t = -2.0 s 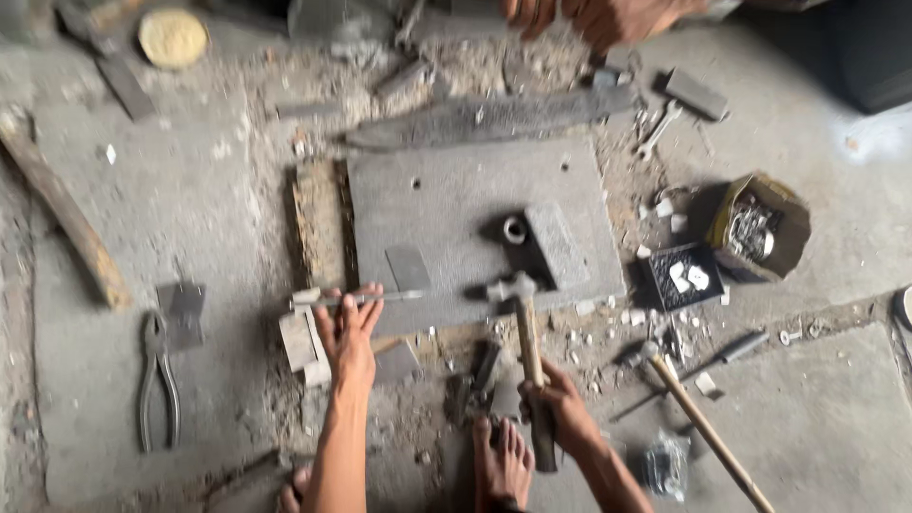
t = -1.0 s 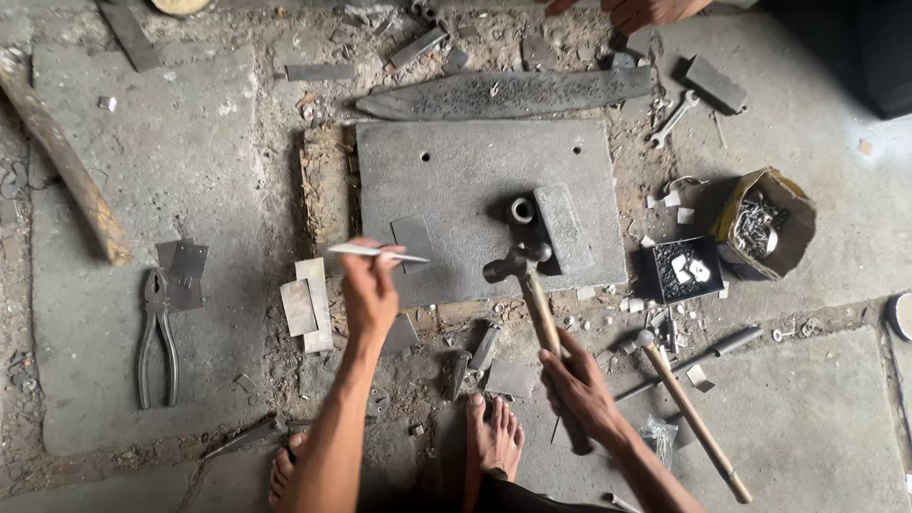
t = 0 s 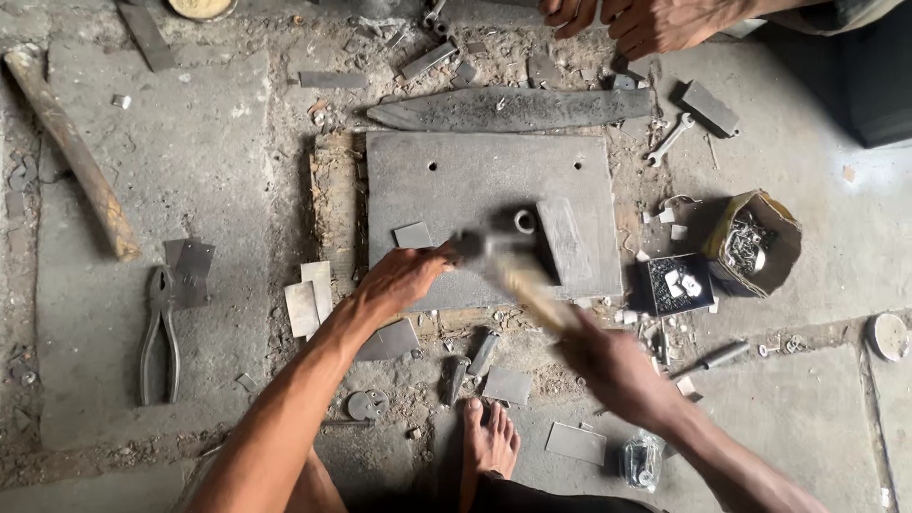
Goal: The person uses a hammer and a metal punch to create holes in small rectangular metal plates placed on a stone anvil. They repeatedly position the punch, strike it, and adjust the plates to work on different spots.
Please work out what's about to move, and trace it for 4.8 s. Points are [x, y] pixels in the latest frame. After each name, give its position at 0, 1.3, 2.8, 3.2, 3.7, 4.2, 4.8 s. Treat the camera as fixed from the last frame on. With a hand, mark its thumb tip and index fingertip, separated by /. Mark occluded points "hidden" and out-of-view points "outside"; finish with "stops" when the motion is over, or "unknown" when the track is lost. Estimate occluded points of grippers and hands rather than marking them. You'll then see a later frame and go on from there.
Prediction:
ball-peen hammer with wooden handle: [530, 295] [547, 377] [706, 391] [682, 306] [534, 367] [543, 396] [543, 396]
long metal punch: [447, 255] [398, 250] [452, 258] [440, 255] [431, 259] [409, 265] [485, 350]
small rectangular metal plate: [413, 238] [411, 253] [401, 254] [401, 254] [401, 254] [401, 254] [408, 269]
left hand: [436, 262]/[444, 261] [411, 275]/[401, 234] [440, 257]/[455, 254] [431, 262]/[441, 262] [427, 266]/[437, 261] [411, 266]/[411, 264] [406, 279]/[404, 253]
right hand: [570, 338]/[569, 316] [541, 406]/[552, 378] [656, 388]/[646, 353] [618, 366]/[608, 342] [536, 411]/[540, 387] [539, 377]/[539, 351] [465, 350]/[459, 338]

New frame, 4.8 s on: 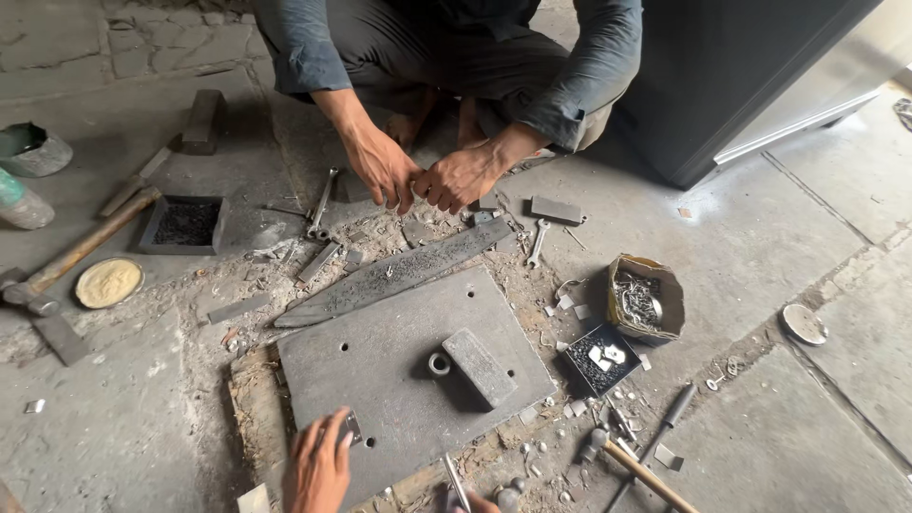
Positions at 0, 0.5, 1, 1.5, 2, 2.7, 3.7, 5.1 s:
long metal punch: [456, 482] [462, 461] [476, 467] [480, 473] [498, 428] [355, 387] [353, 377] [373, 372]
small rectangular metal plate: [343, 430] [350, 450] [340, 440] [299, 417] [320, 415] [336, 412] [336, 400] [345, 413]
left hand: [354, 439]/[345, 413] [345, 472]/[340, 430] [343, 455]/[323, 435] [280, 431]/[305, 417] [332, 436]/[313, 401] [358, 442]/[339, 403] [360, 419]/[342, 385] [367, 431]/[351, 394]
right hand: [435, 491]/[428, 478] [460, 479]/[460, 475] [479, 464]/[475, 461] [499, 449]/[496, 452] [503, 432]/[497, 429] [403, 378]/[403, 376] [403, 375]/[400, 377] [431, 363]/[429, 367]

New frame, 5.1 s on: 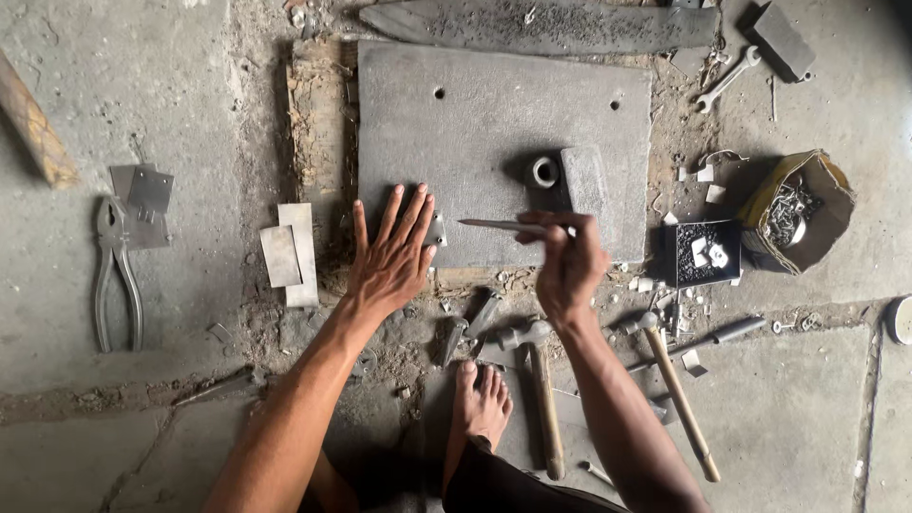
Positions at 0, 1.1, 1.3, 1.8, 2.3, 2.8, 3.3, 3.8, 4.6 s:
ball-peen hammer with wooden handle: [544, 395] [544, 395] [544, 395] [544, 395] [544, 395] [550, 390] [499, 245] [493, 241] [522, 235]
long metal punch: [513, 225] [476, 189] [454, 228] [447, 198] [561, 291] [610, 386] stops
small rectangular metal plate: [432, 231] [436, 231] [437, 226] [433, 236] [436, 225] [433, 183] [431, 192] [427, 186] [423, 179]
left hand: [432, 245]/[429, 199] [436, 241]/[432, 197] [440, 239]/[435, 195] [428, 248]/[418, 230] [435, 241]/[430, 192] [423, 189]/[405, 115] [423, 194]/[404, 119] [421, 191]/[402, 119] [420, 206]/[402, 169]
right hand: [558, 229]/[547, 228] [509, 187]/[503, 183] [515, 224]/[510, 203] [455, 180]/[447, 177] [541, 299]/[536, 303] [538, 406]/[552, 382] [503, 289]/[518, 257] [509, 286]/[520, 264] [517, 278]/[537, 248]

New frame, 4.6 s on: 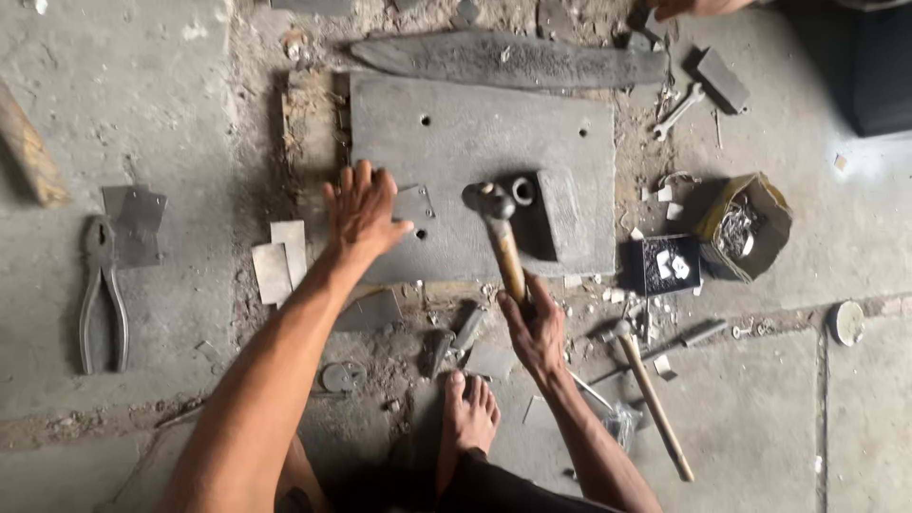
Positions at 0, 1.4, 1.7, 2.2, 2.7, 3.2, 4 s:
ball-peen hammer with wooden handle: [507, 256] [481, 211] [444, 209] [470, 237] [535, 327] [551, 341] [552, 336]
small rectangular metal plate: [410, 204] [400, 205] [399, 203] [408, 201] [416, 241] [455, 225] [455, 225]
left hand: [408, 229]/[390, 195] [398, 215]/[374, 190] [397, 214]/[375, 189] [400, 208]/[373, 182] [414, 268]/[406, 211] [438, 240]/[420, 185] [316, 432]/[318, 412]
right hand: [503, 297]/[520, 269] [484, 257]/[492, 243] [458, 248]/[466, 234] [481, 274]/[487, 269] [526, 342]/[509, 334] [539, 354]/[511, 350] [533, 368]/[533, 366]

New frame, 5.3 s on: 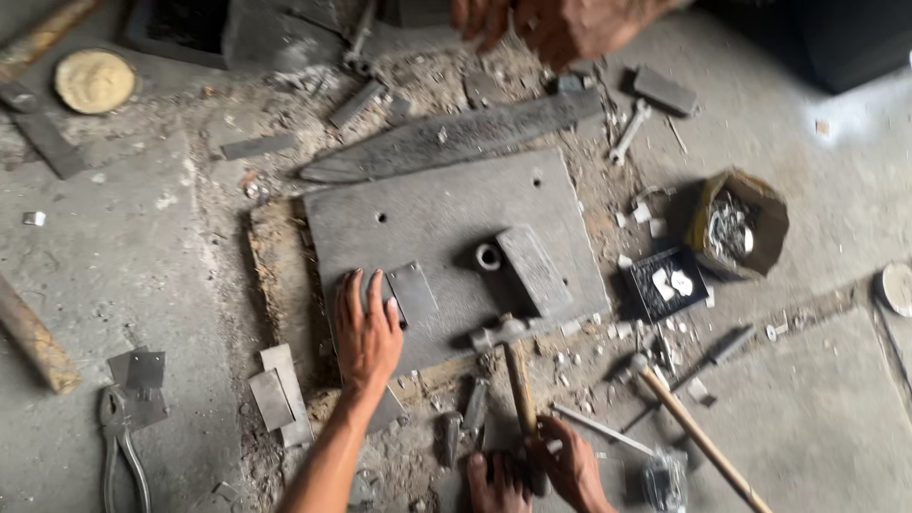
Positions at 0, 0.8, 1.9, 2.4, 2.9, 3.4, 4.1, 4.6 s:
ball-peen hammer with wooden handle: [522, 392] [470, 308] [470, 308] [470, 308] [483, 354] [470, 319] [482, 315] [511, 327]
short metal punch: hidden hidden [452, 329] [373, 316] [382, 307] [396, 306] [394, 297] [408, 299]
left hand: [395, 298]/[378, 270] [407, 303]/[394, 271] [413, 331]/[414, 313] [381, 318]/[381, 309] [389, 311]/[388, 302] [403, 312]/[406, 305] [397, 299]/[399, 293] [415, 303]/[414, 296]
right hand: [532, 442]/[539, 421] [471, 220]/[466, 200] [474, 351]/[470, 347] [509, 399]/[506, 383] [529, 427]/[532, 388] [539, 414]/[541, 371] [549, 415]/[561, 362] [570, 430]/[585, 379]

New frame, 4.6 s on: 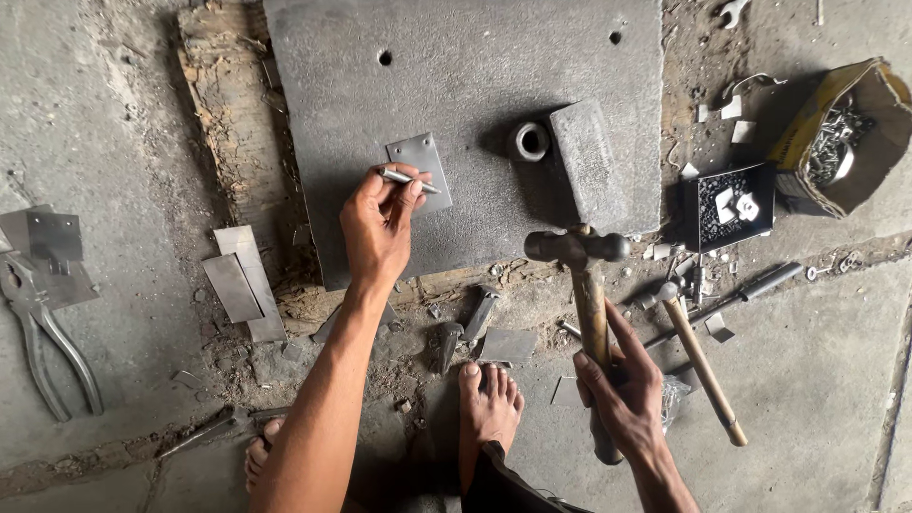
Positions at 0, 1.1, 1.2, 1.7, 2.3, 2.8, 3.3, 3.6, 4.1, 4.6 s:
ball-peen hammer with wooden handle: [591, 321] [583, 249] [609, 283] [546, 399] [554, 441] [573, 475] outside [553, 463] [409, 372] [377, 323]
small rectangular metal plate: [420, 171] [420, 171] [420, 171] [428, 138] [462, 123] stops
short metal punch: [408, 180] [446, 189] [460, 196] [451, 186] [440, 318] stops
small rectangular metal plate: [234, 286] [234, 286] [234, 286] [234, 286] [234, 286] [234, 262] [332, 212] [400, 177] stops
left hand: [416, 182]/[416, 171] [432, 190]/[443, 178] [433, 194]/[452, 180] [441, 162]/[442, 158] [352, 288]/[349, 279] [259, 264]/[211, 271] [386, 179]/[393, 168] [391, 166]/[370, 121] [391, 163]/[354, 94] [390, 165]/[356, 95]
right hand: [580, 358]/[610, 303] [610, 346]/[632, 290] [618, 345]/[622, 290] [558, 381]/[580, 331] [566, 366]/[578, 327] [562, 368]/[576, 329] [563, 375]/[585, 325] [547, 334]/[571, 285] [506, 270]/[516, 226] [500, 255]/[511, 209]

